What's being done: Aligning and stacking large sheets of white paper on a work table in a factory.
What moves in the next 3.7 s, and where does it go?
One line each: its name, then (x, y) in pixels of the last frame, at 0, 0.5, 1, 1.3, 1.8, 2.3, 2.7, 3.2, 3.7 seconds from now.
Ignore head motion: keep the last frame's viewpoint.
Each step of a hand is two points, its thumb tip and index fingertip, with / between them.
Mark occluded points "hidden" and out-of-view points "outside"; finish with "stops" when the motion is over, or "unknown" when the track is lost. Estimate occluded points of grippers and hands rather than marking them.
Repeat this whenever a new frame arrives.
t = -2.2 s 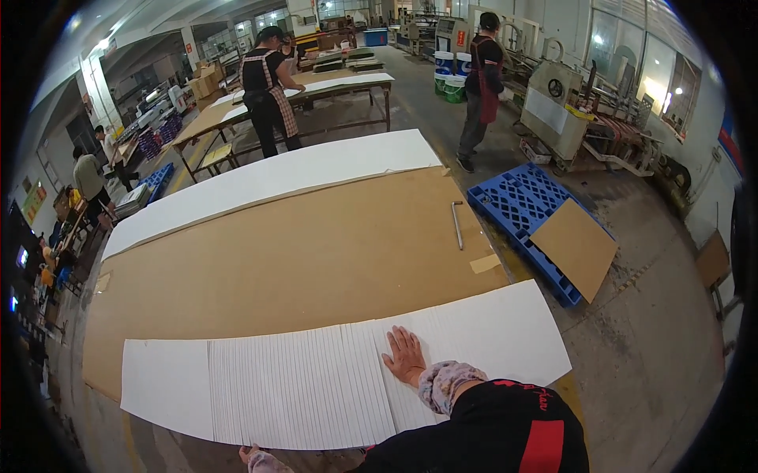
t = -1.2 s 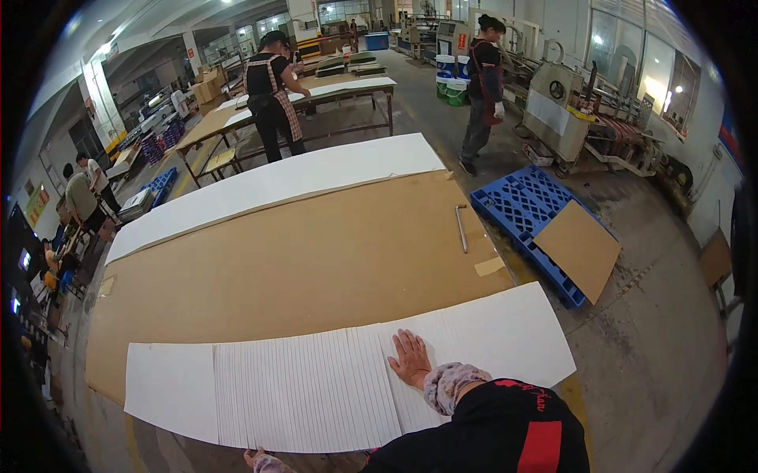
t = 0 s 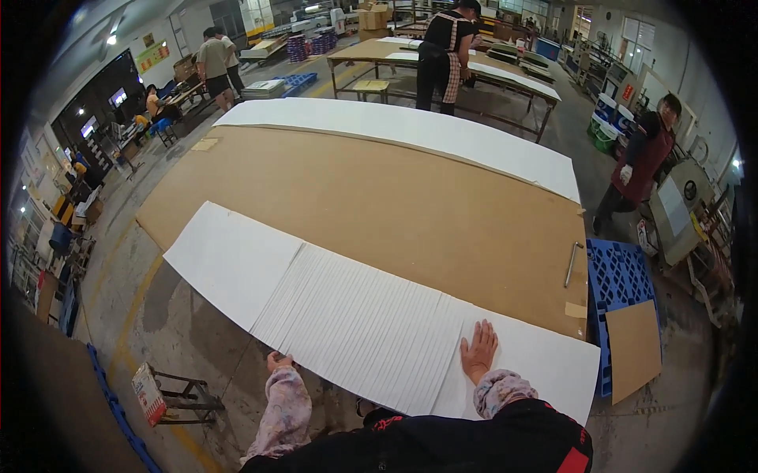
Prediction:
left hand: (289, 355)/(278, 352) (293, 362)/(281, 357) (300, 355)/(295, 353) (296, 359)/(295, 361) (301, 359)/(298, 360) (294, 357)/(295, 361) (291, 358)/(291, 357) (295, 361)/(294, 362) (301, 359)/(298, 359)
right hand: (465, 342)/(480, 324) (468, 343)/(482, 325) (472, 343)/(481, 325) (471, 339)/(481, 323) (341, 339)/(334, 331) (293, 340)/(300, 341) (296, 340)/(292, 342) (293, 336)/(295, 341) (302, 339)/(307, 343)

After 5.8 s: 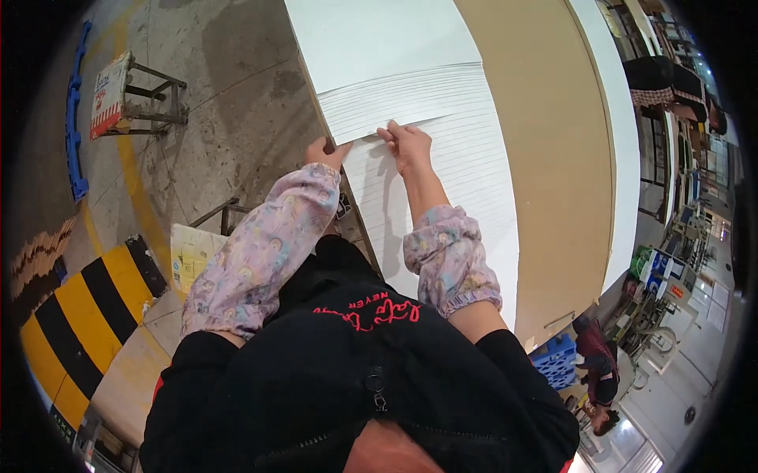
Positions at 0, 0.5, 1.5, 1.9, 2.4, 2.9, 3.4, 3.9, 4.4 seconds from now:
batch of large white paper sheets: (379, 38) (383, 39) (378, 30) (374, 19) (374, 26) (380, 33) (383, 39) (382, 41) (368, 42)
left hand: (350, 146)/(339, 150) (346, 152)/(326, 130) (346, 131)/(342, 133) (351, 133)/(344, 149) (343, 125)/(343, 137) (341, 139)/(336, 150) (344, 143)/(335, 153) (343, 150)/(331, 149) (330, 150)/(321, 148)
right hand: (392, 125)/(392, 130) (476, 115)/(479, 120) (486, 107)/(486, 108) (461, 118)/(447, 128) (472, 109)/(468, 113) (464, 111)/(467, 116) (467, 112)/(471, 117) (481, 107)/(491, 109) (476, 103)/(480, 102)

